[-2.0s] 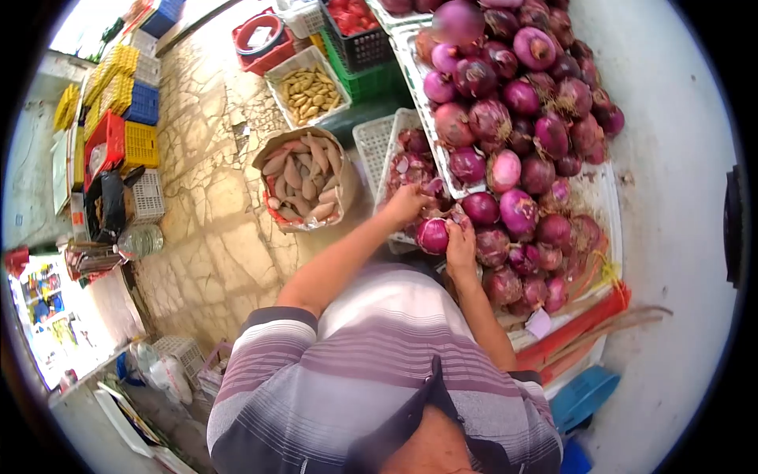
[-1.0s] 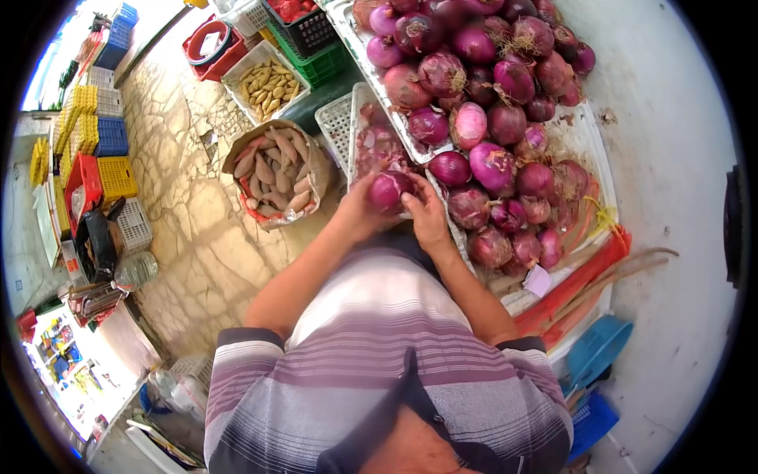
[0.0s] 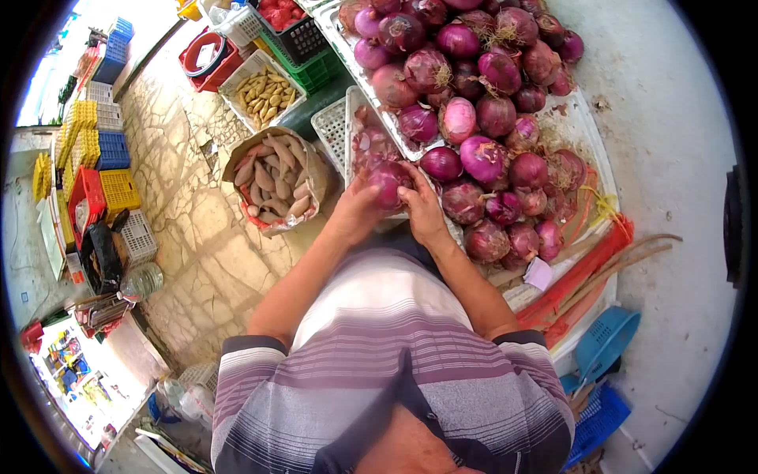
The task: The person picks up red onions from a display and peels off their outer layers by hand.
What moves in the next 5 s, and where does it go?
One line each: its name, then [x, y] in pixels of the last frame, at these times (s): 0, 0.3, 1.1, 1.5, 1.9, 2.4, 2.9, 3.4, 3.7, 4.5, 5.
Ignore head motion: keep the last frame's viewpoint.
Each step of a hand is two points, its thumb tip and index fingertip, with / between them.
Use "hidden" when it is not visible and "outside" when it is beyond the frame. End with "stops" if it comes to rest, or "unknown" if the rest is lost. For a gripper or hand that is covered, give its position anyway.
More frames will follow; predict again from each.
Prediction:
right hand: [401, 188]/[401, 163] [405, 186]/[400, 164] [402, 191]/[399, 165] [409, 195]/[406, 166] [404, 199]/[410, 163] [389, 199]/[402, 164] [380, 202]/[396, 167] [392, 183]/[395, 161] [398, 177]/[391, 163] [402, 174]/[388, 169] [408, 179]/[398, 163]

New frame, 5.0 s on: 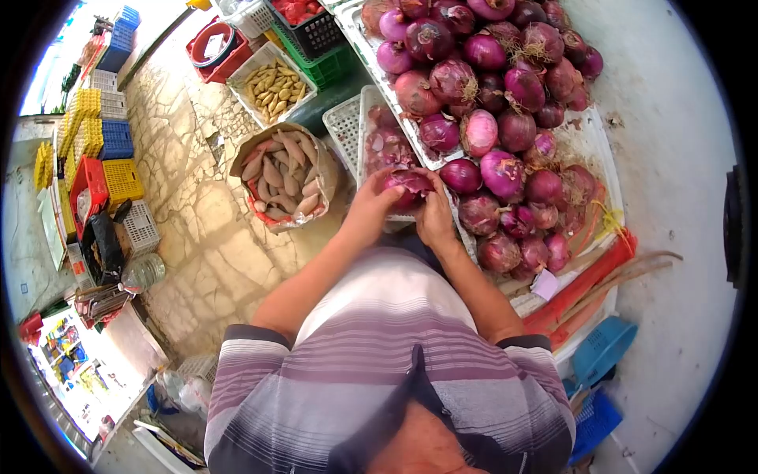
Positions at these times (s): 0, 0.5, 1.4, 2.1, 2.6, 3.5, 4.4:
red onion: [405, 192] [399, 192] [384, 205] [368, 198] [387, 179] [384, 167] [386, 191]
left hand: [401, 189]/[397, 171] [405, 201]/[396, 168] [388, 203]/[390, 193] [362, 187]/[376, 184] [374, 163]/[392, 168] [380, 160]/[389, 154] [385, 164]/[389, 169]
right hand: [427, 189]/[419, 173] [411, 180]/[407, 165] [394, 181]/[397, 185] [406, 184]/[397, 192] [393, 187]/[411, 168] [373, 176]/[404, 149] [371, 195]/[402, 178]

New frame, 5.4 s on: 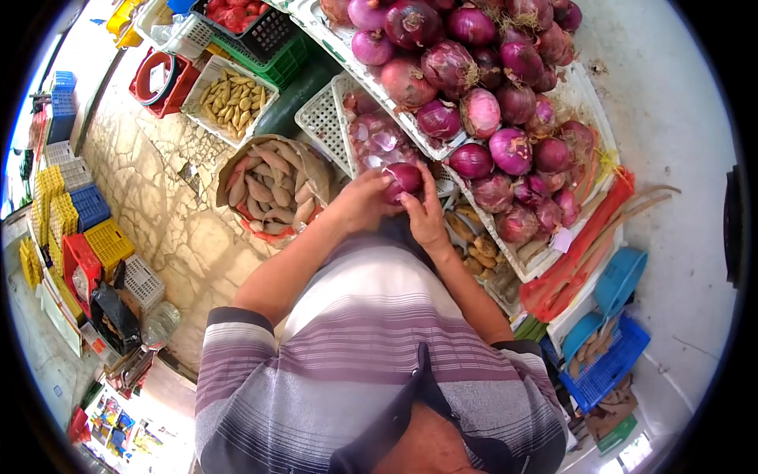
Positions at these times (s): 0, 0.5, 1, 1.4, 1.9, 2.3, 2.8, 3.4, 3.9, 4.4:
red onion: [402, 182] [411, 183] [408, 190] [398, 197] [403, 202] [410, 196] [403, 193] [391, 197] [397, 200] [391, 197]
left hand: [387, 177]/[398, 169] [405, 181]/[405, 163] [400, 192]/[406, 169] [394, 181]/[405, 176] [390, 177]/[401, 174] [403, 191]/[411, 177] [397, 187]/[404, 171] [377, 174]/[395, 173] [387, 177]/[394, 176] [393, 157]/[396, 163]
right hand: [404, 197]/[417, 164] [424, 189]/[424, 165] [422, 195]/[424, 168] [405, 207]/[418, 175] [411, 198]/[417, 179] [418, 197]/[425, 175] [394, 209]/[416, 171] [385, 218]/[409, 175] [393, 221]/[409, 178] [392, 217]/[395, 174]

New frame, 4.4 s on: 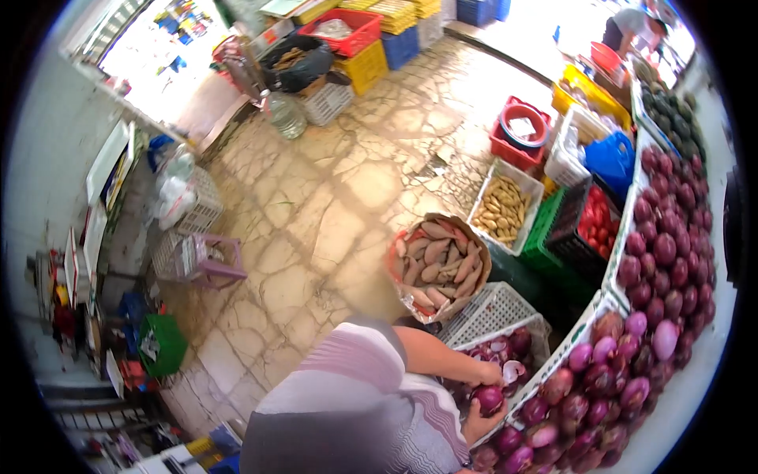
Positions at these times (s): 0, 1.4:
red onion: [488, 398] [512, 403]
left hand: [504, 387]/[499, 389] [531, 393]/[528, 400]
right hand: [474, 402]/[504, 397] [515, 415]/[520, 417]

